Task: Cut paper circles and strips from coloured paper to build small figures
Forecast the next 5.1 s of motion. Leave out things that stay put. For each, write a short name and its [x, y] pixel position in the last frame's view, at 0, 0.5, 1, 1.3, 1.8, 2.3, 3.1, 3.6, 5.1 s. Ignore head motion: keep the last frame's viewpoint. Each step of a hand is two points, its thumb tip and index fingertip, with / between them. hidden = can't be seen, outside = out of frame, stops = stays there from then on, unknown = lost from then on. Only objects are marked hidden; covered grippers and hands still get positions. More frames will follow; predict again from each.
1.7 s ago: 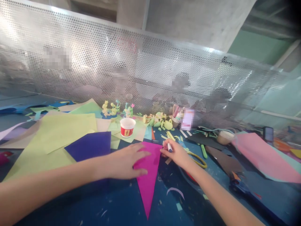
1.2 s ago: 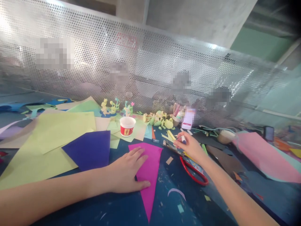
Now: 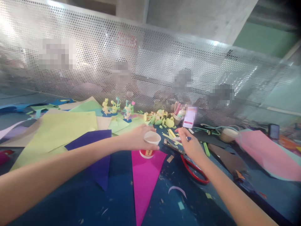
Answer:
red and white paper cup: [150, 145] [146, 150] [146, 151] [146, 152] [146, 152] [147, 151] stops
white marker pen: [183, 139] [180, 149] [148, 169] [142, 167] [142, 168] [158, 168] [165, 153] [165, 147] [163, 140]
left hand: [159, 149]/[156, 134] [157, 152]/[161, 141] [151, 144]/[160, 142] [150, 149]/[159, 148] [153, 150]/[158, 148] [153, 150]/[158, 147] [156, 147]/[160, 140] stops
right hand: [180, 131]/[176, 133] [185, 134]/[186, 148] [146, 165]/[151, 174] [141, 165]/[142, 172] [141, 173]/[144, 180] [158, 167]/[164, 175] [165, 146]/[170, 153] [165, 140]/[169, 146] [160, 135]/[163, 141]

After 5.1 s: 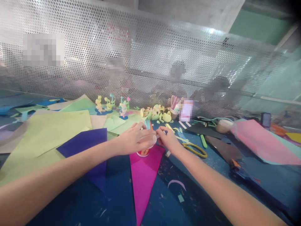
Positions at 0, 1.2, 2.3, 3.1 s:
red and white paper cup: [145, 148] [145, 146] hidden [139, 152]
white marker pen: [160, 135] [168, 155] hidden [157, 166]
left hand: [153, 143]/[157, 135] [149, 137]/[156, 136] [151, 143]/[154, 135] [148, 147]/[156, 140]
right hand: [156, 130]/[160, 136] [165, 145]/[172, 159] [128, 158]/[123, 152] [156, 156]/[161, 170]

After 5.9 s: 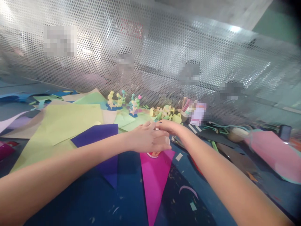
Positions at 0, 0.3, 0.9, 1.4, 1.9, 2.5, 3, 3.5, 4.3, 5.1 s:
red and white paper cup: [155, 151] [156, 151] [158, 150] [158, 148] [147, 116] [161, 171] [166, 170] [163, 179] [161, 174] [163, 173]
white marker pen: hidden hidden [176, 144] [179, 146] [191, 140] [189, 141] [189, 142] [229, 181] [148, 189] [161, 202]
left hand: [157, 148]/[170, 150] [158, 146]/[170, 150] [160, 146]/[171, 143] [165, 144]/[169, 139] [151, 108]/[147, 105] [167, 169]/[174, 165] [173, 184]/[177, 160] [184, 174]/[181, 164] [167, 179]/[179, 168] [180, 184]/[178, 161]
right hand: [152, 124]/[151, 125] [162, 128]/[161, 131] [176, 138]/[179, 145] [183, 137]/[185, 145] [199, 134]/[195, 141] [196, 134]/[193, 142] [196, 135]/[192, 144] [239, 165]/[231, 181] [143, 203]/[147, 200] [163, 217]/[163, 215]

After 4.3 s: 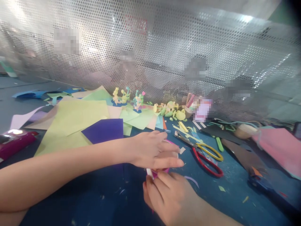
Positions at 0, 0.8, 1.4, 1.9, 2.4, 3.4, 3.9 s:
white marker pen: [150, 174] [162, 185] [180, 183] [182, 175] [184, 170] [186, 161] [189, 161]
left hand: [168, 166]/[180, 157] [179, 169]/[179, 151] [178, 169]/[180, 152] [175, 167]/[181, 153] [177, 168]/[180, 152] [181, 168]/[179, 150] [182, 167]/[181, 152]
right hand: [146, 184]/[150, 183] [163, 197]/[164, 196] [183, 178]/[176, 184] [182, 164]/[188, 187] [184, 158]/[186, 175] [182, 151]/[182, 165] [187, 149]/[188, 163]

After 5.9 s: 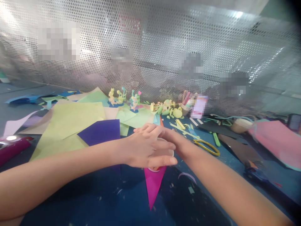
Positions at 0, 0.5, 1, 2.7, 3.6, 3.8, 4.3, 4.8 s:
red and white paper cup: [159, 159] [161, 156] [161, 156] hidden [190, 111] [191, 110] [188, 116] [188, 116]
white marker pen: hidden hidden hidden [189, 139] [211, 133] [209, 126] [210, 125] [193, 131]
small translucent pen cap: [166, 129] [166, 129] [166, 129] [166, 129] hidden hidden hidden [179, 127]
left hand: [176, 165]/[176, 149] [175, 172]/[174, 149] [175, 169]/[175, 149] unknown

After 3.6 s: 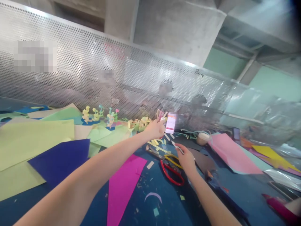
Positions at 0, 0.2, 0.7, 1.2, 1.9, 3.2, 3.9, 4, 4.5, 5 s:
magenta paper sheet: [124, 183] [124, 183] [124, 183] [124, 183] [124, 183] [124, 184] [123, 184] [124, 185] [133, 128] [119, 116]
white marker pen: [178, 148] [176, 142] [176, 141] [161, 148] [149, 156] [171, 147] stops
red and yellow handled scissors: [168, 164] [168, 164] [168, 164] [168, 164] [168, 164] [167, 164] [165, 157] [157, 161] [159, 131] [150, 141]
small translucent pen cap: hidden hidden hidden [147, 145] [141, 153] hidden hidden hidden hidden hidden
left hand: [165, 134]/[165, 122] [167, 134]/[166, 122] [141, 146]/[142, 144] [143, 149]/[145, 147] [140, 144]/[139, 153] [119, 182]/[121, 154] [114, 186]/[123, 153] [114, 187]/[124, 152] [130, 126]/[131, 123] [118, 116]/[119, 114]
right hand: [177, 148]/[175, 145] [180, 147]/[178, 143] [178, 145]/[179, 141] [164, 147]/[162, 148] [149, 158]/[147, 156] [171, 166]/[171, 164] [157, 156]/[160, 156] [149, 160]/[152, 156] [147, 129]/[153, 128] [149, 132]/[142, 141]

